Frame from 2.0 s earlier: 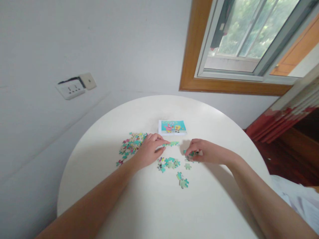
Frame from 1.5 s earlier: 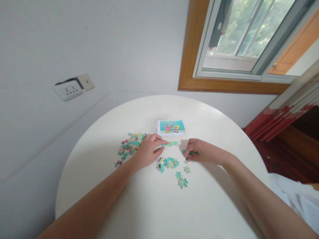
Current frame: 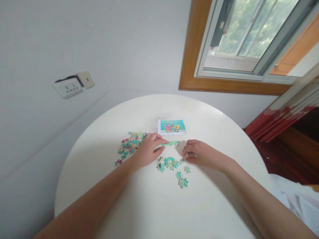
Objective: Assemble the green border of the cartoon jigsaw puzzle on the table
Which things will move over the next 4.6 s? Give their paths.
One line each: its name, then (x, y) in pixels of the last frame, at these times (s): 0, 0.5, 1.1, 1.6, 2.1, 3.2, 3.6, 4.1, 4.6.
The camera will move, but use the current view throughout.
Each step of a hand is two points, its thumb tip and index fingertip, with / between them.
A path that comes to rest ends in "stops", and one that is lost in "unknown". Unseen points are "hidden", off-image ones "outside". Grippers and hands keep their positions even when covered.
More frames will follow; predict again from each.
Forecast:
green and teal edge puzzle piece: (178, 175) (181, 172) (182, 167) (183, 167) (182, 140) (181, 142) stops
teal and green puzzle piece: (183, 183) (183, 183) (183, 183) (183, 183) (183, 183) (183, 183) (183, 183) (183, 182) (185, 164)
right hand: (188, 160)/(183, 161) (186, 173)/(181, 174) (187, 168)/(183, 168) (187, 169)/(186, 167) (185, 140)/(184, 143) (186, 140)/(183, 139) (208, 149)/(202, 149) (189, 184)/(183, 177) (188, 169)/(185, 168)

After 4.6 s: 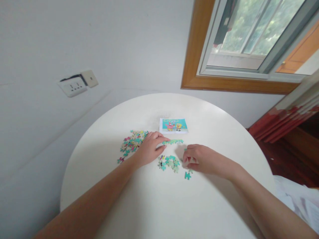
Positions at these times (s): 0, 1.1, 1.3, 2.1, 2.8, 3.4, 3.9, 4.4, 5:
light green edge puzzle piece: (194, 147) (194, 147) (194, 146) (188, 142) (193, 143) (190, 141) (189, 140) (191, 138) (186, 141)
left hand: (165, 146)/(170, 142) (165, 143)/(170, 139) (164, 137)/(168, 136) (163, 138)/(167, 137) stops
right hand: (189, 168)/(186, 167) (201, 146)/(196, 146) (200, 147)/(193, 146) (191, 142)/(192, 142) (196, 142)/(191, 140) (191, 142)/(191, 140) (194, 140)/(189, 138) (199, 140)/(192, 136) (188, 143)/(185, 139)

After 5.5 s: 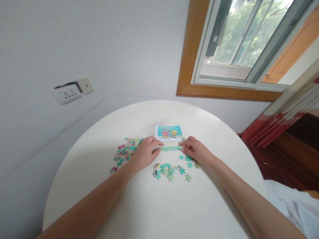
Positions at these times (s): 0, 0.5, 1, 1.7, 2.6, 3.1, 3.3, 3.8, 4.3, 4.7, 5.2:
right hand: (183, 150)/(179, 146) (183, 150)/(179, 146) (188, 146)/(183, 145) (193, 159)/(190, 158) (171, 175)/(167, 169) (185, 163)/(178, 165) (178, 169)/(174, 167) (181, 164)/(180, 166) (187, 165)/(183, 166) (187, 173)/(185, 171) (176, 170)/(171, 167)

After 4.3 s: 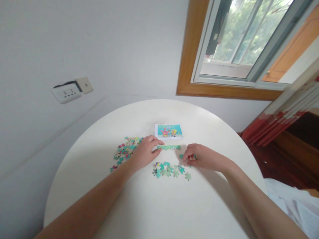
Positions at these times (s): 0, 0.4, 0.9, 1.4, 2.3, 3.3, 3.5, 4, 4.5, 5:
green multicolored puzzle piece: hidden hidden hidden hidden (158, 171) (158, 167) (158, 170) (160, 174) (164, 175) (160, 159)
left hand: (160, 149)/(164, 144) (160, 149)/(164, 144) (160, 149)/(163, 145) (161, 149)/(164, 144) (157, 176)/(159, 172) (156, 171)/(157, 168) (156, 176)/(159, 171) (157, 174)/(158, 172) (161, 174)/(165, 173) (160, 163)/(160, 164)
right hand: (187, 164)/(183, 164) (187, 171)/(185, 170) (176, 168)/(170, 166) (177, 168)/(172, 168) (202, 152)/(196, 151) (201, 156)/(195, 157) (201, 157)/(195, 157) (202, 156)/(196, 156) (178, 171)/(173, 173) (177, 172)/(173, 176)

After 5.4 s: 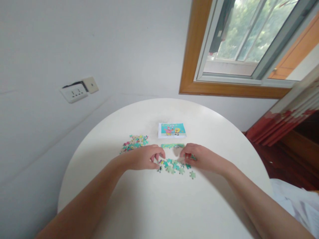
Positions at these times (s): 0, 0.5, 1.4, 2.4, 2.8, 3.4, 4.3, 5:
left hand: (157, 167)/(163, 160) (156, 169)/(161, 162) (154, 168)/(161, 162) (172, 167)/(175, 165) (163, 149)/(166, 149) (163, 151)/(166, 151) (165, 153)/(167, 154) (166, 153)/(168, 155)
right hand: (186, 160)/(180, 159) (179, 166)/(175, 167) (184, 165)/(177, 169) (201, 152)/(193, 153) (203, 153)/(196, 154) (205, 162)/(199, 159) (193, 163)/(185, 163) (186, 168)/(185, 166)

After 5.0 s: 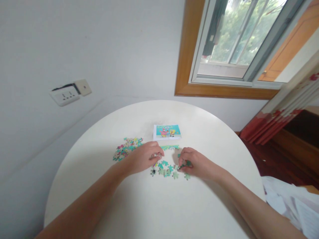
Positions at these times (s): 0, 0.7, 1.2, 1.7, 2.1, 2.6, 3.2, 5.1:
pale patterned puzzle piece: (178, 167) (181, 146) (186, 146) (181, 152) (181, 152) (173, 150) (172, 150) hidden
left hand: (161, 155)/(163, 157) (162, 152)/(171, 148) (162, 152)/(170, 148) (162, 152)/(170, 148) (162, 153)/(170, 148) (172, 154)/(171, 154) (168, 149)/(169, 151) (168, 148)/(168, 151)
right hand: (181, 169)/(179, 168) (186, 147)/(182, 146) (186, 145)/(185, 146) (183, 152)/(179, 153) (182, 150)/(179, 149) (177, 150)/(174, 147) (176, 154)/(175, 153) (175, 175)/(171, 175)

